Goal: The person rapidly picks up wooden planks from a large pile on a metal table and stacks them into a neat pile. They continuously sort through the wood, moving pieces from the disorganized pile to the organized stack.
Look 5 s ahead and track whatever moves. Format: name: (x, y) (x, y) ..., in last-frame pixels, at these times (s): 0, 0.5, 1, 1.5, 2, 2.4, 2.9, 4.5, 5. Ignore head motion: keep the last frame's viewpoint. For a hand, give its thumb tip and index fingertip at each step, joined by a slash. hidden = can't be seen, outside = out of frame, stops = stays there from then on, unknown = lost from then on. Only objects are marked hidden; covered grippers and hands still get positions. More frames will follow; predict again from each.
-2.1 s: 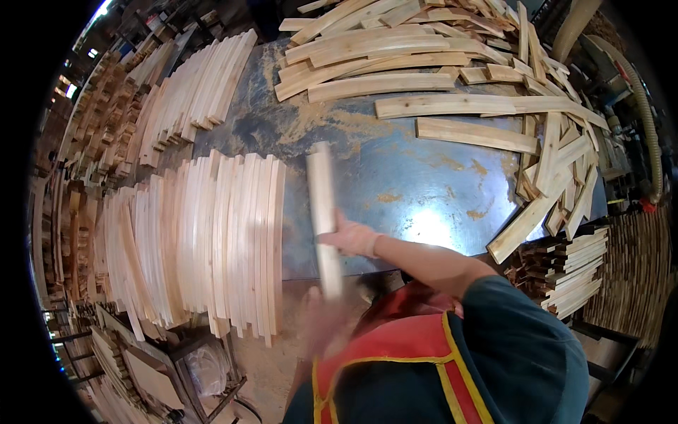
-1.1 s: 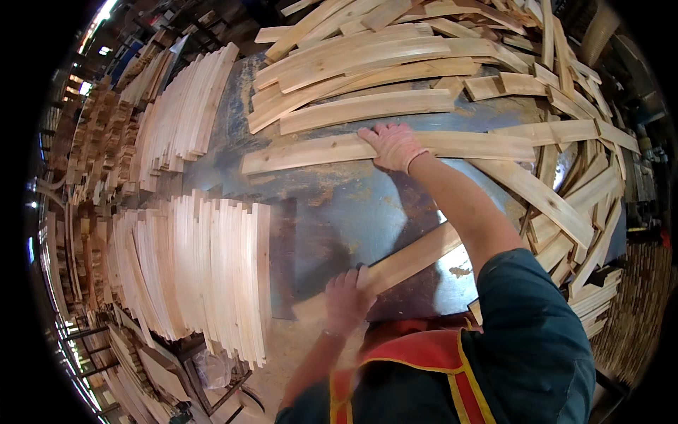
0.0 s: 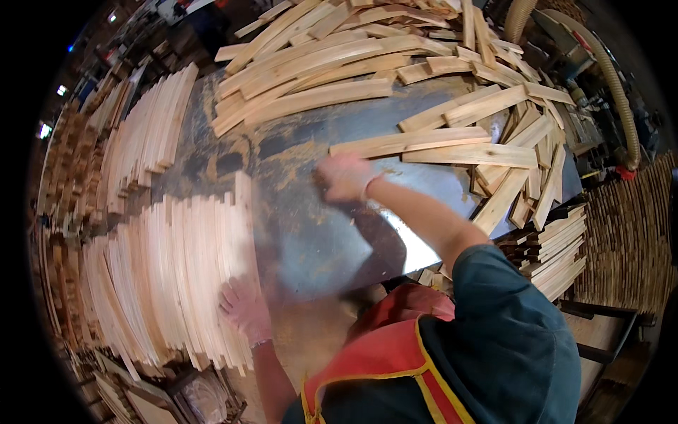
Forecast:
pale wooden plank: (411, 141) (365, 235) (293, 249) (254, 266) hidden hidden hidden hidden hidden
pale wooden plank: (471, 155) (451, 127) (384, 197) (264, 272) hidden hidden hidden hidden hidden
pale wooden plank: (503, 199) (503, 199) (503, 199) (503, 199) (503, 199) (462, 214) (270, 247) hidden hidden
pale wooden plank: (516, 151) (516, 151) (516, 151) (516, 151) (443, 200) (407, 203) (264, 254) hidden hidden
tan wooden plank: (445, 109) (445, 109) (445, 109) (445, 109) (445, 109) (445, 109) (445, 109) (380, 177) (165, 293)
pale wooden plank: hidden hidden hidden (549, 101) (549, 101) (549, 101) (549, 101) (549, 101) (393, 183)
pale wooden plank: hidden hidden hidden hidden (510, 150) (510, 150) (510, 150) (279, 251) (278, 274)
left hand: (259, 295)/(229, 277) (361, 272)/(343, 236) (310, 288)/(301, 273) (271, 300)/(249, 286) (364, 276)/(348, 239) (355, 280)/(341, 253) (283, 305)/(260, 284) (293, 293)/(277, 276) (199, 330)/(194, 329)
right hand: (334, 197)/(329, 179) (416, 126)/(435, 115) (385, 190)/(391, 176) (309, 261)/(292, 232) (441, 188)/(450, 166) (480, 196)/(479, 194) (279, 279)/(279, 257) (405, 192)/(394, 180) (395, 187)/(404, 154)

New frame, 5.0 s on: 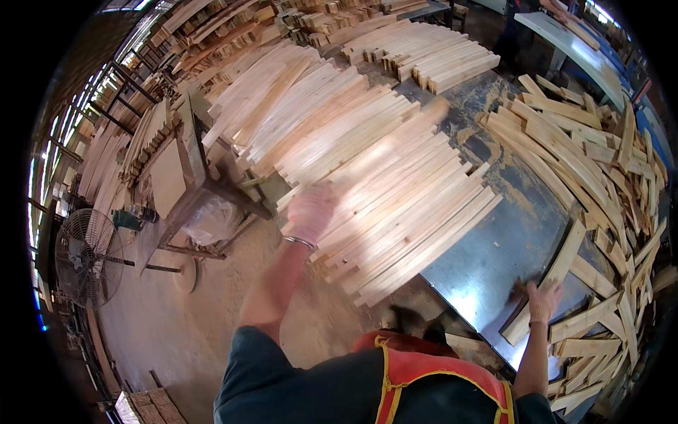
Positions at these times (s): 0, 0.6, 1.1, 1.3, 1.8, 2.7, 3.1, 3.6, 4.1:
pale wooden plank: (546, 281) (462, 245) (465, 236) (465, 236) hidden hidden hidden hidden hidden
pale wooden plank: hidden hidden (585, 261) (569, 252) (548, 300) (462, 243) (453, 232) hidden hidden
pale wooden plank: hidden hidden (584, 318) (584, 318) (580, 325) (481, 271) (472, 260) hidden hidden
pale wooden plank: hidden hidden (631, 314) (631, 314) (631, 314) (631, 314) (537, 251) (491, 231) (473, 241)
pale wooden plank: hidden hidden hidden hidden (644, 328) (644, 328) (644, 328) (578, 246) (536, 280)
left hand: (327, 201)/(321, 195) (370, 228)/(365, 198) (416, 300)/(429, 271) (438, 311)/(456, 280) (491, 336)/(509, 307) (423, 309)/(421, 273) (420, 291)/(426, 253) (419, 273)/(427, 250) (423, 282)/(421, 259)
right hand: (531, 285)/(555, 272) (422, 297)/(425, 292) (566, 273)/(577, 245) (567, 271)/(572, 241) (578, 306)/(591, 303) (447, 291)/(449, 287) (539, 277)/(548, 254) (587, 277)/(597, 257) (554, 255)/(545, 254)

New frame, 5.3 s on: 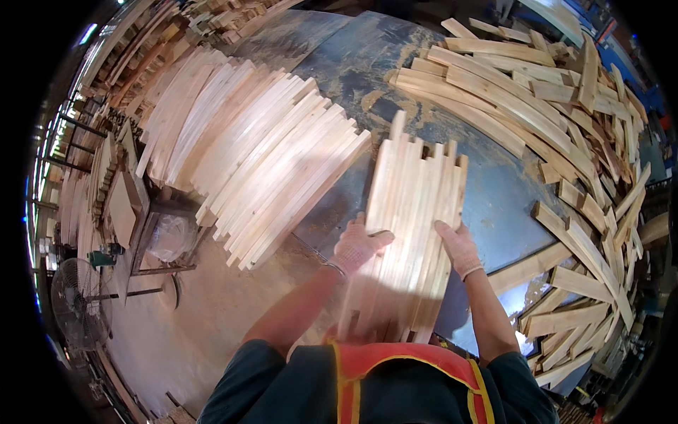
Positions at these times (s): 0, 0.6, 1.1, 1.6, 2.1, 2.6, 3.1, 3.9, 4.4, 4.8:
bundle of wooden planks: (408, 238) (487, 201) (382, 233) (384, 228) (272, 154) (249, 139) stops
pale wooden plank: hidden hidden hidden hidden hidden (465, 130) (417, 126) (329, 198) (342, 214) (342, 214)
tan wooden plank: hidden hidden hidden hidden hidden hidden hidden (427, 97) (396, 73) (384, 68)
left hand: (391, 237)/(356, 215) (399, 198)/(378, 130) (328, 234)/(331, 221) (356, 238)/(333, 207) (236, 131)/(235, 117) (261, 168)/(254, 139) (310, 219)/(310, 186) (325, 214)/(326, 177) (322, 213)/(327, 189) (317, 210)/(324, 185)
right hand: (437, 223)/(446, 216) (496, 238)/(519, 209) (412, 285)/(424, 259) (403, 249)/(410, 240) (268, 162)/(288, 166) (404, 134)/(416, 125) (451, 188)/(459, 171) (311, 249)/(313, 247) (350, 86)/(357, 63) (388, 93)/(393, 68)

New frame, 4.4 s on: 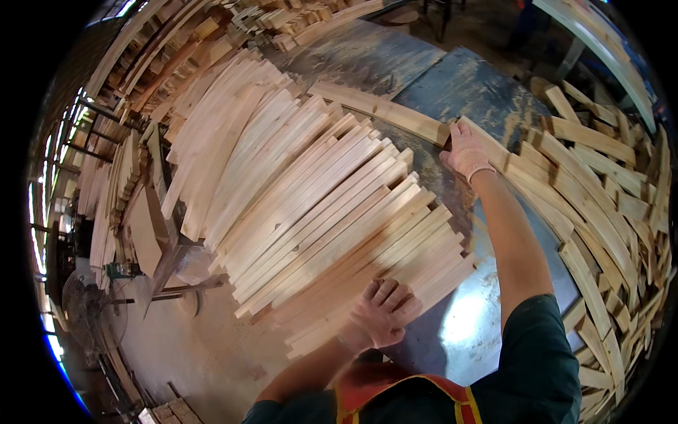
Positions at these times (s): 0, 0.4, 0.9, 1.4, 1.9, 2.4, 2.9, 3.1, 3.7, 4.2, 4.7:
tan wooden plank: (503, 159) (485, 140) (502, 254) (422, 297) (409, 292) (409, 292) (409, 292) hidden hidden hidden hidden
long wooden plank: hidden hidden (591, 256) (591, 256) (590, 258) (520, 335) (435, 343) (429, 322) (432, 320) hidden hidden
tan wooden plank: hidden hidden (558, 287) (558, 287) (558, 287) (558, 287) (455, 342) (445, 315) (433, 328) hidden hidden
pale wooden plank: hidden hidden (555, 345) (555, 345) (555, 345) (555, 345) (555, 345) (555, 345) (555, 345) (539, 342) (454, 354)
knotty wooden plank: hidden hidden hidden (573, 343) (573, 343) (573, 343) (573, 343) (573, 343) (565, 343) (553, 352) (449, 322)
left hand: (403, 323)/(413, 300) (402, 326)/(416, 303) (398, 322)/(414, 299) (395, 325)/(409, 298) (381, 321)/(404, 302) (484, 360)/(497, 316) (400, 376)/(407, 350) (414, 340)/(410, 312) (483, 371)/(497, 349) (463, 365)/(472, 345) (400, 362)/(411, 339)
right hand: (444, 155)/(454, 124) (485, 174)/(493, 139) (499, 261)/(515, 237) (429, 317)/(429, 306) (583, 255)/(578, 267) (488, 350)/(500, 332) (454, 349)/(467, 332) (422, 343)/(437, 324) (565, 338)/(586, 328) (559, 355)/(570, 335) (457, 351)/(463, 336)

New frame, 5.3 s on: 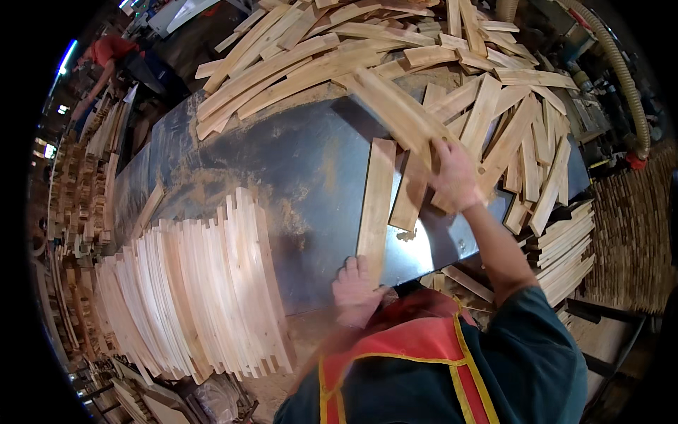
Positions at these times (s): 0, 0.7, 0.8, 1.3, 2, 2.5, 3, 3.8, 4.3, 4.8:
pale wooden plank: (375, 212) (322, 249) (289, 263) hidden hidden hidden hidden hidden hidden hidden
pale wooden plank: (408, 122) (341, 238) (305, 247) hidden hidden hidden hidden hidden hidden hidden
pale wooden plank: (477, 127) (477, 127) (477, 127) (454, 187) (547, 283) hidden hidden hidden hidden hidden
pale wooden plank: hidden (433, 115) (433, 115) (433, 115) (438, 170) (344, 225) (286, 264) hidden hidden hidden
tan wooden plank: (411, 185) (411, 185) (411, 185) (411, 185) (411, 185) (411, 185) (394, 211) (285, 263) hidden hidden
knotty wooden plank: hidden hidden hidden hidden hidden (442, 115) (442, 115) (353, 222) (293, 271) (288, 287)
pale wooden plank: hidden hidden hidden hidden hidden (412, 98) (412, 98) (394, 107) (394, 150) (170, 296)
tan wooden plank: hidden hidden hidden hidden hidden (489, 114) (489, 114) (489, 114) (418, 190) (396, 194)
left hand: (381, 286)/(360, 258) (345, 295)/(325, 275) (322, 306)/(295, 287) (323, 271)/(302, 242) (436, 154)/(411, 125) (347, 230)/(329, 207) (344, 275)/(315, 251) (375, 310)/(369, 299) (337, 304)/(306, 288) (207, 329)/(205, 326)
right hand: (429, 175)/(436, 139) (340, 285)/(347, 242) (320, 298)/(327, 259) (436, 236)/(451, 208) (553, 265)/(549, 269) (468, 197)/(465, 173) (384, 241)/(364, 234) (414, 120)/(398, 88) (396, 164)/(396, 130) (372, 180)/(382, 141)

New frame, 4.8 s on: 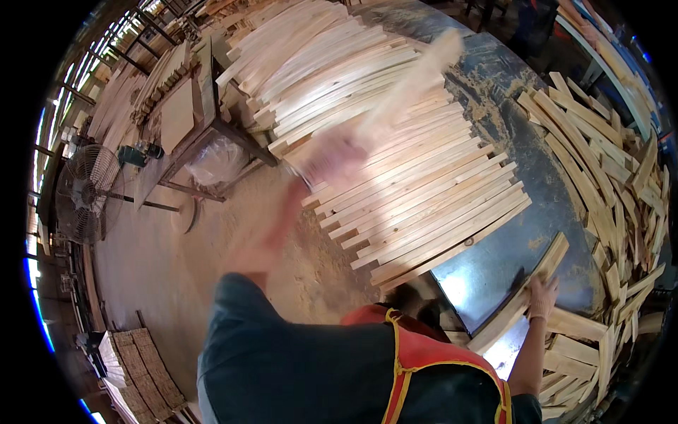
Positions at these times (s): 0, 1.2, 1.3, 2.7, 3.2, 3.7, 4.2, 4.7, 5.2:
tan wooden plank: (521, 295) (523, 288) (526, 299) (481, 274) (454, 255) hidden hidden hidden hidden
bundle of wooden planks: hidden hidden hidden (423, 219) (421, 215) (455, 248) (544, 196) (465, 239) (454, 243)
left hand: (365, 159)/(363, 154) (492, 253)/(505, 258) (505, 274)/(516, 282) (372, 257)/(361, 237) (316, 211)/(332, 211) (434, 223)/(409, 207) (532, 208)/(505, 142) (425, 227)/(434, 197) (400, 235)/(392, 220)
right hand: (532, 273)/(558, 269) (503, 334)/(536, 307) (498, 346)/(530, 318) (481, 276)/(490, 263) (478, 264)/(486, 258) (494, 254)/(501, 247) (577, 252)/(576, 237) (481, 296)/(498, 279) (470, 297)/(481, 288)

